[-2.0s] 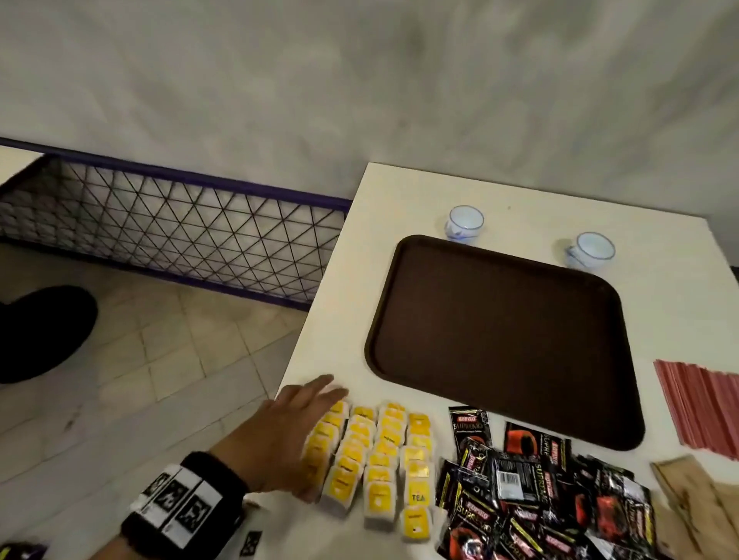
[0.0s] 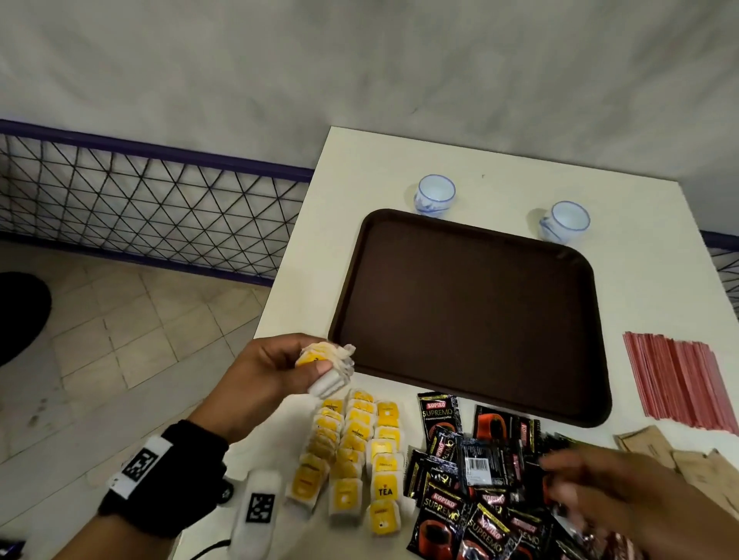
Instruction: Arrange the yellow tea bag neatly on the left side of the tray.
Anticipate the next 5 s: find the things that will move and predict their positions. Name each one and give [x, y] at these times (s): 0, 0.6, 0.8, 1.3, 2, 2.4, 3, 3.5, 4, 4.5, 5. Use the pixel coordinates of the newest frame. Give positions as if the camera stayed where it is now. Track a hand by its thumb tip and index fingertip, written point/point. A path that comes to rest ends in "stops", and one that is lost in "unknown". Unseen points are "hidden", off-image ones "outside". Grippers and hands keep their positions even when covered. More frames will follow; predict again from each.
stack of yellow tea bags: hidden [393, 320] [400, 309] [396, 294] [385, 314] [377, 303] [374, 329] [375, 346] [367, 327] [365, 327] [363, 318]
yellow tea bag: hidden hidden hidden [411, 297] [415, 316] [415, 327] [431, 344] [436, 348] [382, 246] [372, 231] [373, 225]

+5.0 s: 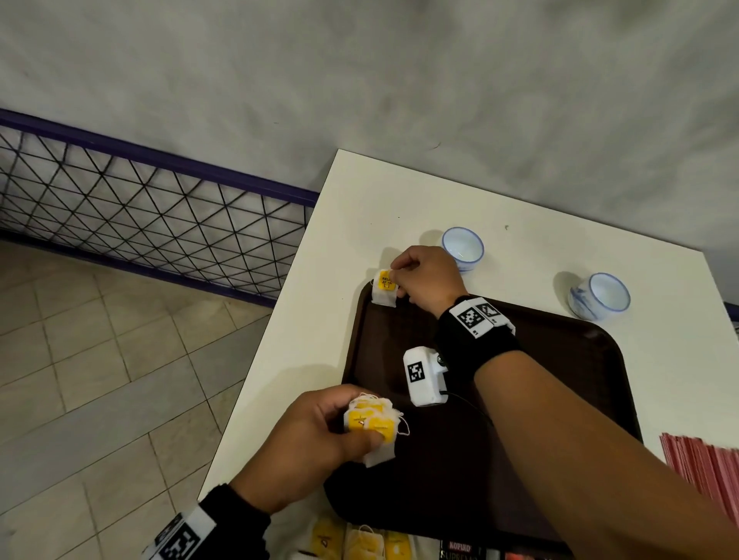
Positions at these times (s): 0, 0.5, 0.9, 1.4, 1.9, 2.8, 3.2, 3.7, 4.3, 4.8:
stack of yellow tea bags: [373, 426] [374, 381] [384, 380] [346, 372] [347, 375] [346, 372] [351, 368] [360, 353] [356, 340] [340, 342]
yellow tea bag: hidden hidden [406, 392] [398, 332] [383, 303] [379, 303] [379, 302] [380, 294] stops
yellow tea bag: hidden hidden hidden hidden hidden hidden hidden hidden [378, 357] [389, 326]
left hand: [380, 437]/[388, 408] [383, 392]/[384, 363] [395, 392]/[393, 365] [358, 377]/[363, 362] [358, 381]/[365, 365] [358, 379]/[365, 363] [353, 371]/[363, 357] [357, 359]/[368, 339] [357, 345]/[367, 330] [339, 343]/[348, 336]
right hand: [394, 274]/[393, 272] [403, 383]/[405, 368] [404, 387]/[406, 383] [404, 334]/[406, 329] [389, 305]/[392, 303] [385, 300]/[393, 308] [391, 296]/[391, 302] [378, 347]/[381, 341] [382, 354]/[384, 352] [393, 324]/[396, 322]

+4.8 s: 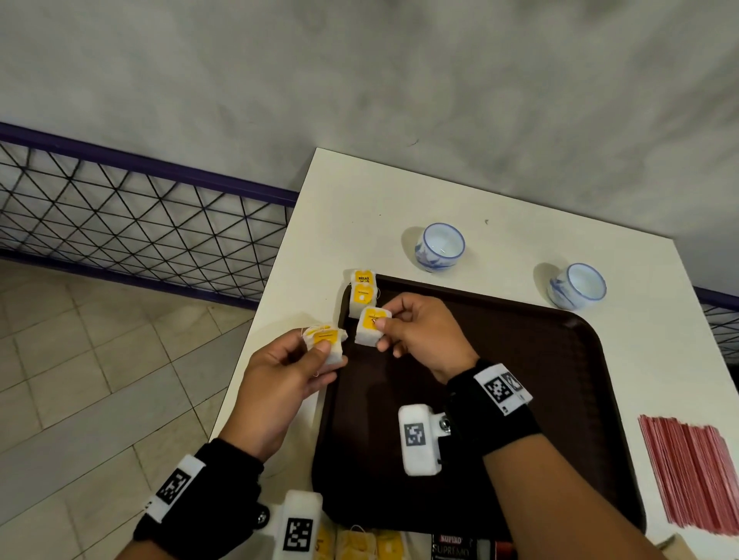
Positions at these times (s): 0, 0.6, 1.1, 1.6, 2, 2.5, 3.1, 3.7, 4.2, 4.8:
yellow tea bag: [373, 324] [361, 312] [362, 303] stops
yellow tea bag: hidden hidden hidden [358, 344] [363, 329] [360, 320] [360, 313] stops
yellow tea bag: hidden hidden hidden hidden hidden hidden [343, 345] [371, 341] [355, 333] [357, 333]
left hand: [324, 344]/[332, 337] [324, 350]/[335, 339] [325, 345]/[334, 340] [323, 339]/[329, 331] [321, 343]/[327, 335] [323, 348]/[329, 339] [336, 347]/[337, 334] [312, 339]/[319, 331] [316, 348]/[322, 334] [320, 358]/[326, 337]
right hand: [377, 322]/[381, 320] [364, 310]/[374, 306] [353, 333]/[363, 330] [364, 344]/[370, 342] [367, 331]/[372, 328] [363, 321]/[375, 315] [347, 341]/[349, 334] [377, 334]/[380, 333] [357, 325]/[365, 324] [361, 326]/[372, 324]

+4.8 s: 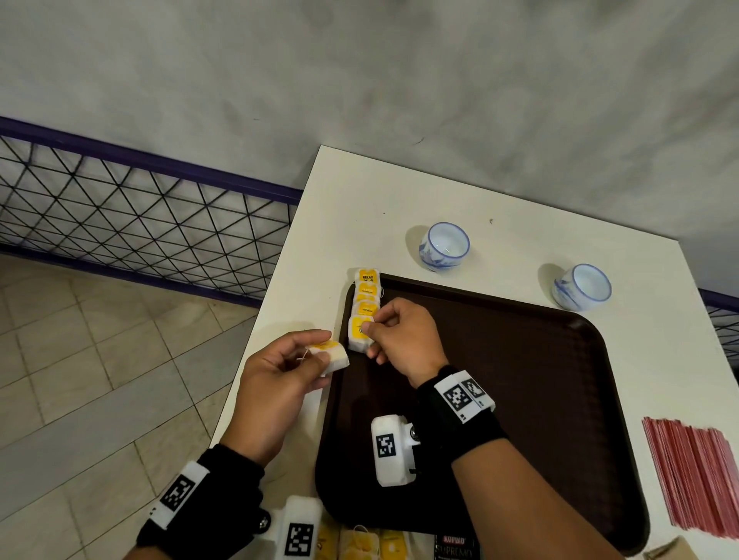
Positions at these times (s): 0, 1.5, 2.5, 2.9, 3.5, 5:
stack of yellow tea bags: hidden outside outside outside outside [344, 450]
left hand: [324, 357]/[330, 336] [290, 483]/[300, 466] outside/[337, 555] outside outside [346, 441]/[367, 420]
right hand: [364, 325]/[376, 323] [361, 341]/[373, 335] [435, 559]/[440, 551] [429, 559]/[434, 552] outside [400, 481]/[407, 476]

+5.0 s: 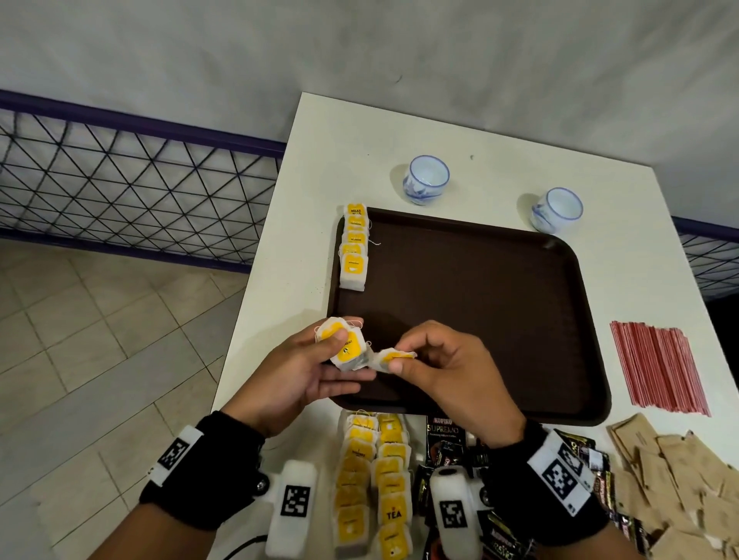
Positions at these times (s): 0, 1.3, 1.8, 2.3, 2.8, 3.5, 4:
stack of yellow tea bags: [343, 343] [332, 345] [331, 346] [332, 347] [330, 342] [330, 336] [315, 337]
yellow tea bag: [393, 359] [348, 284] [347, 283] [348, 279] [348, 278] [345, 272] [345, 272]
yellow tea bag: hidden hidden hidden hidden hidden [360, 339] [378, 308]
left hand: [344, 333]/[362, 322] [333, 336]/[349, 324] [335, 336]/[349, 324] [334, 336]/[349, 326] [330, 328]/[348, 319] [335, 319]/[357, 321] [311, 318]/[333, 316]
right hand: [392, 362]/[397, 355] [354, 284]/[358, 278] [356, 283]/[363, 276] [359, 276]/[364, 273] [359, 268]/[370, 269] [367, 339]/[376, 334] [387, 306]/[394, 302]

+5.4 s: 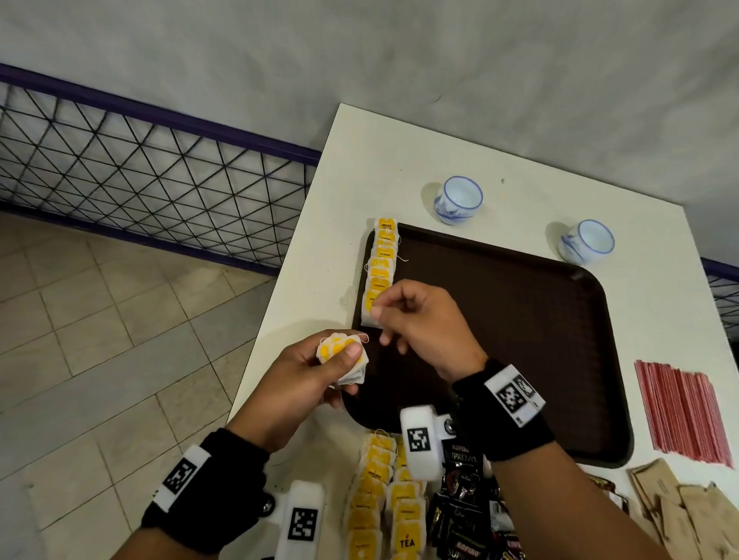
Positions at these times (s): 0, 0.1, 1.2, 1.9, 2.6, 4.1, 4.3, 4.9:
yellow tea bag: hidden hidden [412, 319] [375, 322] [374, 320] stops
yellow tea bag: hidden hidden hidden hidden hidden [395, 335] [380, 341] [371, 329]
left hand: [354, 344]/[367, 339] [355, 342]/[368, 347] [330, 332]/[354, 340] [335, 333]/[358, 340] [340, 337]/[359, 341] [350, 367]/[364, 356] [351, 365]/[365, 356] [334, 373]/[364, 355]
right hand: [374, 311]/[377, 310] [364, 343]/[363, 326] [418, 324]/[424, 322] [382, 326]/[386, 320] [379, 317]/[391, 314] [401, 330]/[399, 329] [383, 338]/[386, 335] [374, 328]/[386, 321]

